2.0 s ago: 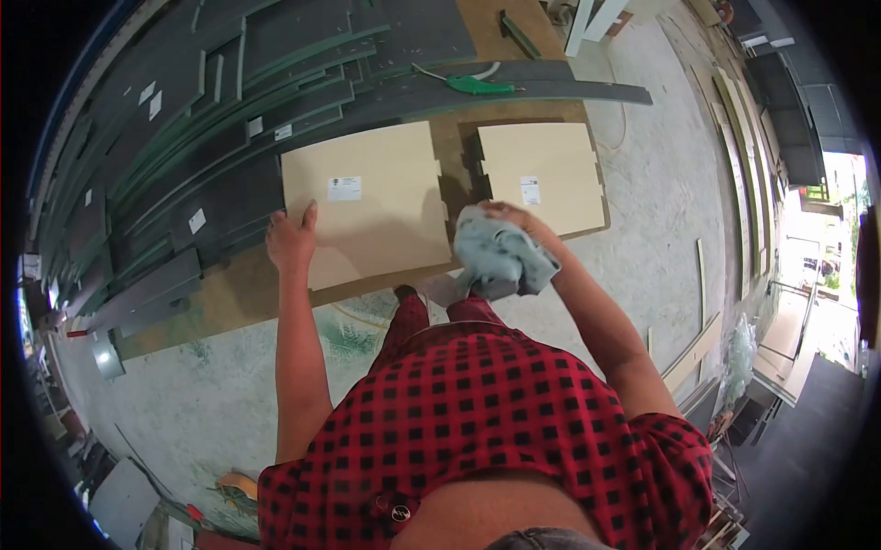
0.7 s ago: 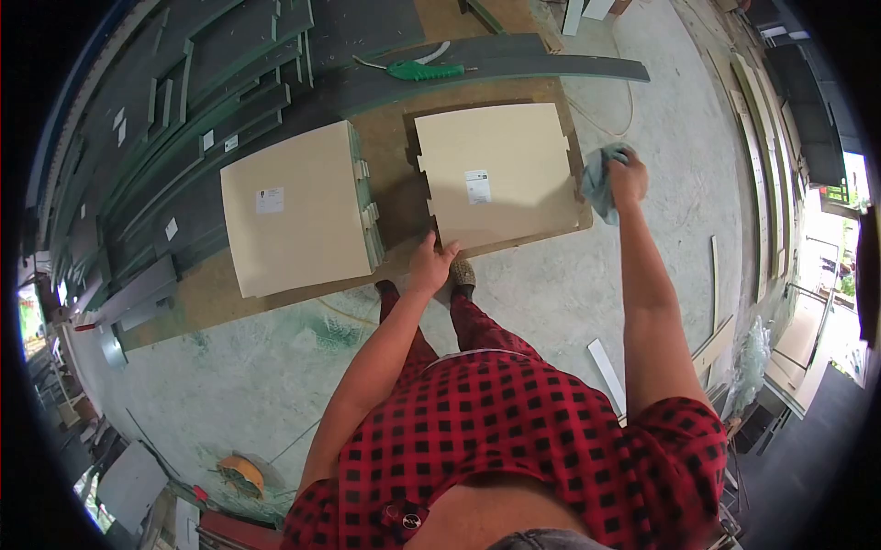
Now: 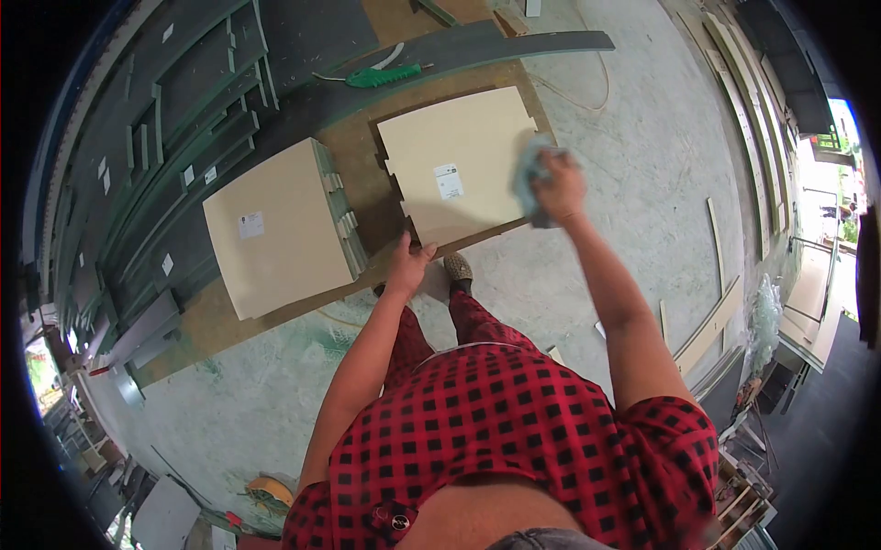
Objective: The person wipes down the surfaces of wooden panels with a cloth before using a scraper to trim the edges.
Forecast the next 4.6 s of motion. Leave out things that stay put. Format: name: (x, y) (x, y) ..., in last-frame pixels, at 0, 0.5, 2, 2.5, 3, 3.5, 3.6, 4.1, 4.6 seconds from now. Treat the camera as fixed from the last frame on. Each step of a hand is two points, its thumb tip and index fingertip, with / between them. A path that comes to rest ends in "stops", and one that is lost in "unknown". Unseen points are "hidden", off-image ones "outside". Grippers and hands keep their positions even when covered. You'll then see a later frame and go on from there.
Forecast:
grey-blue cloth: (533, 179) (560, 215) (517, 287) (341, 304) (334, 304) (378, 293) (411, 277) (427, 185) (484, 112)
beige notched wooden panel: (460, 165) (464, 165) (397, 190) (257, 245) (267, 238) (269, 234) (279, 230) (264, 234) (264, 234)
left hand: (437, 244)/(413, 227) (422, 218)/(416, 207) (308, 239)/(315, 235) (203, 262)/(213, 273) (216, 255)/(223, 274) (218, 255)/(215, 263) (216, 255)/(210, 256) (403, 253)/(386, 224) (426, 241)/(404, 229)
right hand: (536, 182)/(539, 153) (553, 189)/(539, 168) (508, 256)/(493, 235) (325, 290)/(327, 257) (320, 291)/(323, 257) (365, 277)/(358, 244) (409, 256)/(400, 227) (425, 222)/(412, 185) (482, 119)/(477, 94)

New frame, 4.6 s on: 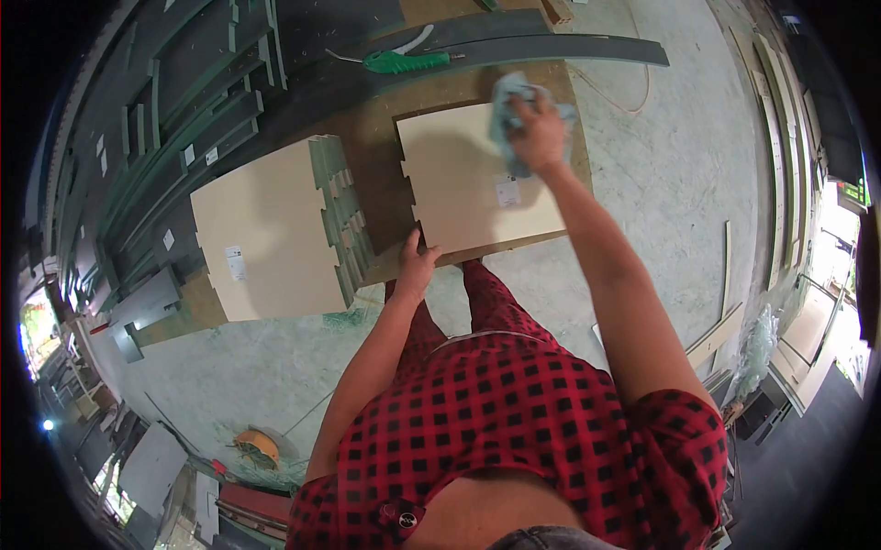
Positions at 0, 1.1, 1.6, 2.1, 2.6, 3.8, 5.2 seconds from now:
grey-blue cloth: (515, 121) (608, 213) (568, 246) (532, 228) (571, 205) (558, 291) (344, 325)
beige notched wooden panel: (479, 179) (487, 175) (487, 177) (509, 175) (517, 177) (407, 192) (252, 242)
left hand: (434, 247)/(412, 229) (432, 222)/(426, 223) (434, 222)/(424, 225) (484, 215)/(483, 213) (496, 208)/(486, 205) (313, 321)/(316, 262) (200, 264)/(202, 260)
right hand: (512, 129)/(511, 100) (614, 196)/(617, 170) (566, 222)/(556, 202) (538, 234)/(557, 189) (575, 195)/(582, 174) (535, 239)/(511, 228) (288, 309)/(315, 266)

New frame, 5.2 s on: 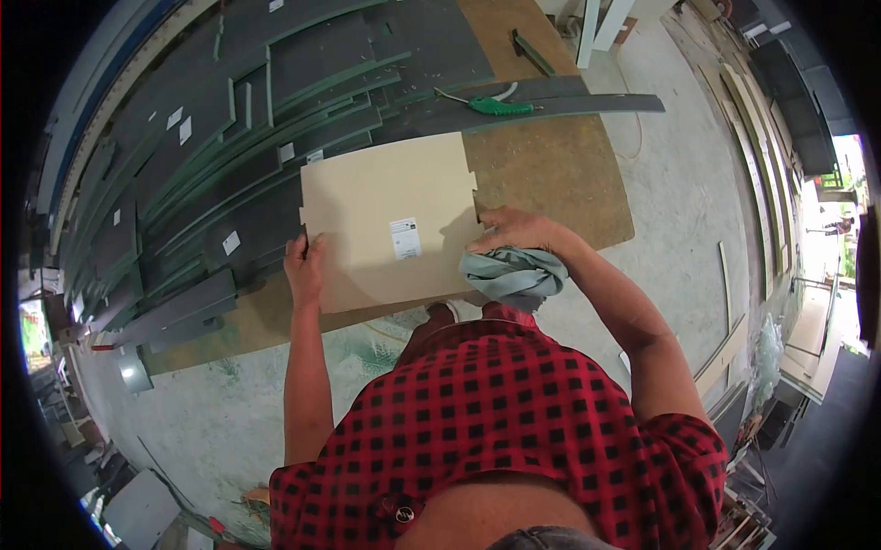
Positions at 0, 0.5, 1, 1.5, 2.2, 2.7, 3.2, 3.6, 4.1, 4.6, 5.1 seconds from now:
grey-blue cloth: (513, 275) (562, 172) (468, 157) (640, 171) (521, 213) (654, 210) (568, 232) (640, 188) (486, 157) (633, 173) (596, 198)
left hand: (320, 239)/(317, 239) (409, 213)/(379, 182) unknown
right hand: (474, 255)/(474, 236) (575, 137)/(557, 140) (465, 161)/(458, 134) (645, 154)/(647, 155) (532, 236)/(521, 214) (654, 210)/(660, 203) (574, 251)/(570, 234) (640, 185)/(648, 174) (497, 173)/(485, 156) (632, 172)/(640, 162) (598, 206)/(598, 190)

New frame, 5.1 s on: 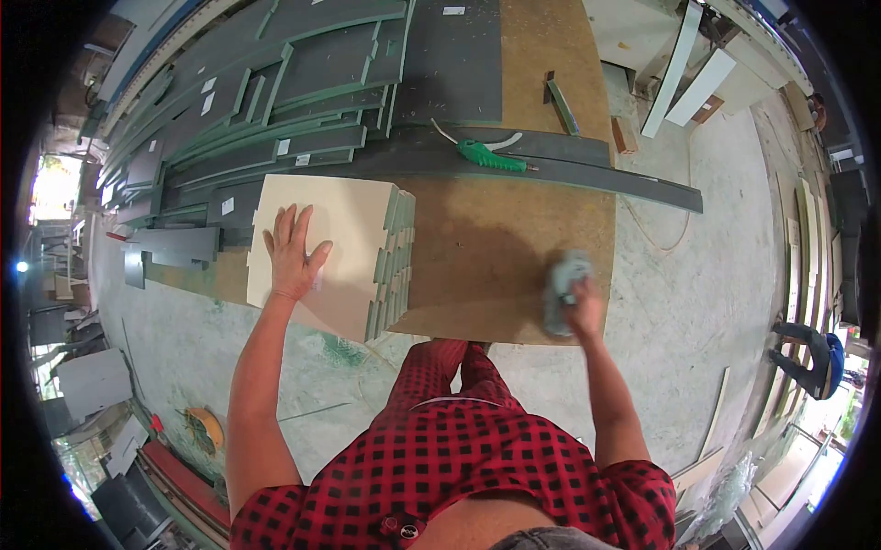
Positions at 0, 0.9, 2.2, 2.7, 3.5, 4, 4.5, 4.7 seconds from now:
grey-blue cloth: (564, 290) (470, 94) (436, 59) (606, 66) (713, 266) (558, 110) (477, 119) (477, 119)
right hand: (564, 301)/(570, 282) (453, 90)/(471, 66) (417, 55)/(411, 45) (601, 59)/(616, 49) (722, 252)/(727, 254) (563, 107)/(567, 91) (525, 107)/(542, 96) (547, 124)/(559, 113)

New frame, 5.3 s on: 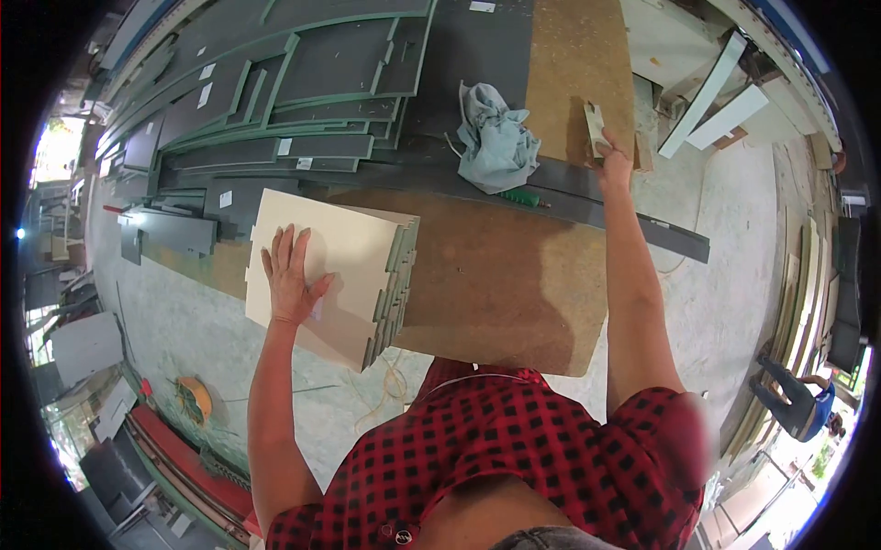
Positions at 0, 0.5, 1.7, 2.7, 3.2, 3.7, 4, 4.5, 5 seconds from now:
scraper with wooden handle: (596, 131) (615, 163) (402, 317) (356, 324) (360, 332) (383, 350) (421, 361) (371, 441) (340, 426)
beige notched wooden panel: (321, 275) (321, 275) (321, 275) (316, 283) (319, 288) (320, 313) (324, 330) stops
left hand: (335, 276)/(305, 231) (336, 276)/(307, 232) (265, 271)/(239, 254) (273, 321)/(254, 307) (258, 327)/(261, 317) (257, 360)/(275, 339) (255, 381)/(271, 362) (249, 392)/(262, 389) (247, 393)/(262, 389)
right hand: (598, 146)/(602, 130) (611, 187)/(613, 167) (398, 342)/(396, 309) (351, 350)/(351, 319) (356, 361)/(359, 328) (377, 379)/(375, 346) (407, 393)/(408, 352) (383, 459)/(381, 447) (372, 440)/(346, 440)

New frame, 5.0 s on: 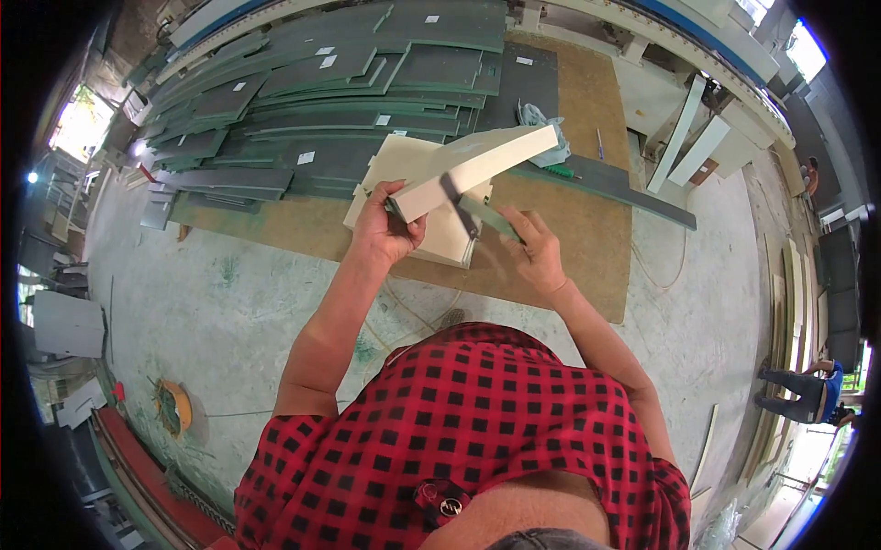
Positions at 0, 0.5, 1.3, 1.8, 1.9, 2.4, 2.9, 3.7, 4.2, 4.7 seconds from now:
scraper with wooden handle: (486, 216) (513, 201) (552, 181) (506, 204) (547, 183) (474, 226) (529, 208) (520, 201) (560, 229) (541, 240)
beige notched wooden panel: (468, 165) (467, 167) (465, 168) (464, 170) (464, 171) (463, 170) (472, 177) (440, 176) (436, 198) (437, 213)
left hand: (399, 181)/(410, 187) (396, 184)/(406, 190) (394, 188)/(406, 194) (393, 192)/(405, 197) (393, 191)/(404, 195) (400, 189)/(413, 195) (411, 198)/(425, 203) (385, 192)/(403, 202) (384, 223)/(396, 225) (396, 255)/(407, 255)
right hand: (507, 242)/(501, 212) (527, 228)/(525, 199) (558, 207)/(563, 179) (523, 224)/(524, 196) (553, 211)/(559, 185) (504, 247)/(495, 218) (542, 238)/(545, 211) (524, 234)/(535, 209) (548, 251)/(559, 236) (533, 237)/(531, 233)

